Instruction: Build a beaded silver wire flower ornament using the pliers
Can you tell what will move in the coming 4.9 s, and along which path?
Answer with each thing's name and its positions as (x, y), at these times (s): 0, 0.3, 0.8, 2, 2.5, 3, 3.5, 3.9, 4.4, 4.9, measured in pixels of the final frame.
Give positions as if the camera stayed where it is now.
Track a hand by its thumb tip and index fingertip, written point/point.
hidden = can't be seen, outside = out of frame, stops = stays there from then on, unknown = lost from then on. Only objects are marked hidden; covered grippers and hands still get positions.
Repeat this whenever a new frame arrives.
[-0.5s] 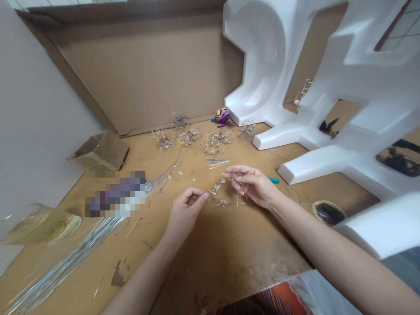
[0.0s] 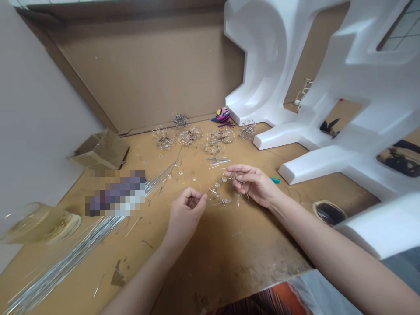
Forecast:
beaded silver wire flower: (228, 191) (228, 191) (228, 191) (225, 195) (223, 186) (214, 187) (210, 191) (208, 184) (218, 192) (216, 193)
left hand: (207, 196)/(200, 204) (207, 198)/(202, 206) (206, 200)/(202, 209) (219, 207)/(222, 209) (214, 192)/(213, 196) (210, 198)/(208, 196) (199, 188)/(212, 188) (206, 189)/(207, 187) (210, 199)/(216, 199) (208, 196)/(212, 194)
right hand: (237, 179)/(230, 169) (238, 179)/(230, 169) (238, 180)/(230, 170) (229, 188)/(220, 182) (233, 184)/(219, 178) (232, 207)/(209, 204) (224, 208)/(213, 215) (224, 214)/(215, 219) (224, 185)/(221, 170) (225, 185)/(220, 173)

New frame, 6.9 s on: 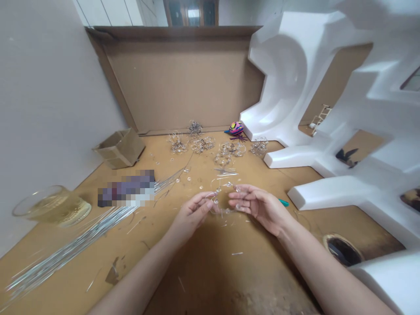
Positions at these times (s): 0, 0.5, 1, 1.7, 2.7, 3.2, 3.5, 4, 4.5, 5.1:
beaded silver wire flower: (226, 201) (230, 211) (230, 203) (227, 206) (222, 209) (223, 204) (225, 208) (221, 206) (219, 204) (224, 211)
left hand: (213, 202)/(216, 195) (212, 199)/(216, 198) (209, 197)/(213, 203) (209, 196)/(210, 203) (205, 196)/(206, 201) (207, 197)/(207, 205) (209, 197)/(211, 203) (203, 195)/(206, 198) (202, 193)/(204, 197) (206, 197)/(213, 203)
right hand: (244, 196)/(236, 188) (241, 194)/(236, 185) (244, 190)/(240, 180) (237, 192)/(232, 182) (223, 239)/(226, 180) (222, 236)/(223, 184) (225, 237)/(224, 182) (231, 223)/(225, 182) (238, 218)/(228, 180) (222, 234)/(222, 185)

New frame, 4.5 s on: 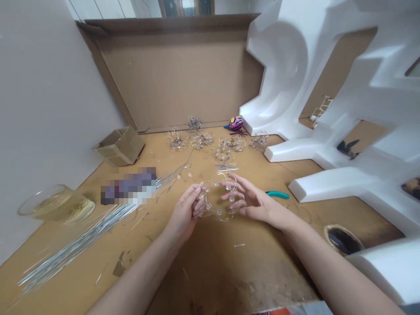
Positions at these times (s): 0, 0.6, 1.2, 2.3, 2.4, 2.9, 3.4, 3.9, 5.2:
beaded silver wire flower: (220, 198) (225, 205) (233, 199) (233, 202) (231, 201) (224, 197) (223, 192) (223, 194) (223, 196)
left hand: (203, 188)/(205, 191) (208, 192)/(214, 197) (211, 192)/(217, 192) (227, 216)/(229, 196) (226, 212)/(226, 197) (222, 204)/(218, 194) (220, 203)/(214, 193) stops
right hand: (239, 211)/(228, 174) (224, 226)/(223, 180) (225, 220)/(223, 181) (226, 226)/(223, 179) (226, 228)/(223, 179) (229, 217)/(225, 181) (231, 207)/(225, 184) stops

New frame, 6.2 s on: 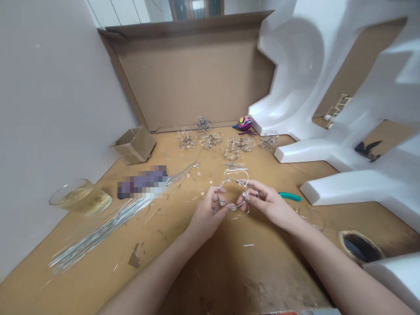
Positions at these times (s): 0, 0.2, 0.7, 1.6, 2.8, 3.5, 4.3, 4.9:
beaded silver wire flower: (233, 193) (231, 191) (233, 194) (240, 199) (239, 201) (238, 199) stops
left hand: (232, 204)/(225, 194) (231, 203)/(222, 193) (233, 206)/(226, 192) (239, 212)/(233, 204) (238, 215)/(232, 189) (237, 210)/(230, 191) (237, 210)/(229, 190) (222, 209)/(222, 191)
right hand: (244, 195)/(237, 183) (245, 193)/(239, 184) (241, 200)/(237, 181) (245, 200)/(248, 202) (244, 198)/(242, 184) (245, 210)/(235, 182) (244, 206)/(236, 183) (246, 196)/(239, 182)

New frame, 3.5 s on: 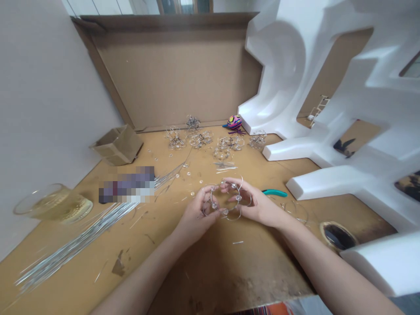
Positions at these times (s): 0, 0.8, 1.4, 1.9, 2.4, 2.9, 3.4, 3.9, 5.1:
beaded silver wire flower: (227, 198) (227, 198) (226, 195) (216, 204) (220, 209) (226, 217) (230, 215) (233, 214) (224, 208)
left hand: (226, 209)/(219, 190) (226, 209)/(218, 190) (212, 209)/(212, 191) (196, 191)/(198, 188) (197, 184)/(213, 179) (219, 210)/(224, 185) (244, 256)/(242, 196) (223, 203)/(219, 207) (219, 195)/(216, 198)
right hand: (233, 209)/(224, 181) (232, 205)/(225, 182) (235, 195)/(228, 181) (226, 214)/(219, 192) (234, 207)/(222, 192) (221, 204)/(223, 218) (230, 219)/(230, 218) (239, 182)/(241, 187) (235, 192)/(234, 196)

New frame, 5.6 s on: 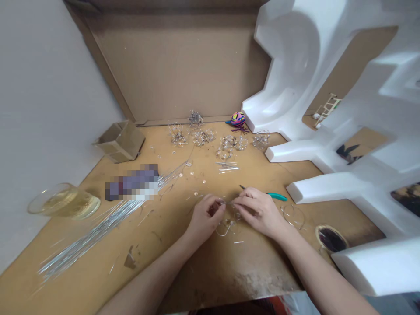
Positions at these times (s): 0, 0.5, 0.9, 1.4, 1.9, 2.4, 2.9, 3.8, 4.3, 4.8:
beaded silver wire flower: (227, 216) (231, 210) (232, 225) (220, 219) (223, 214) (227, 215) (231, 218) (231, 218) (235, 218) (235, 219)
left hand: (224, 205)/(225, 208) (225, 210)/(227, 198) (229, 213)/(234, 206) (212, 196)/(214, 195) (214, 198)/(217, 195) (219, 205)/(224, 202) (223, 209)/(229, 204) (222, 209)/(229, 204) (224, 214)/(233, 209) (222, 216)/(225, 222)
right hand: (238, 206)/(232, 205) (239, 201)/(238, 205) (233, 208)/(230, 210) (234, 201)/(232, 196) (233, 209)/(230, 204) (232, 210)/(230, 207) (233, 211)/(233, 213) (235, 211)/(233, 211) (240, 213)/(235, 212) (240, 214)/(238, 214)

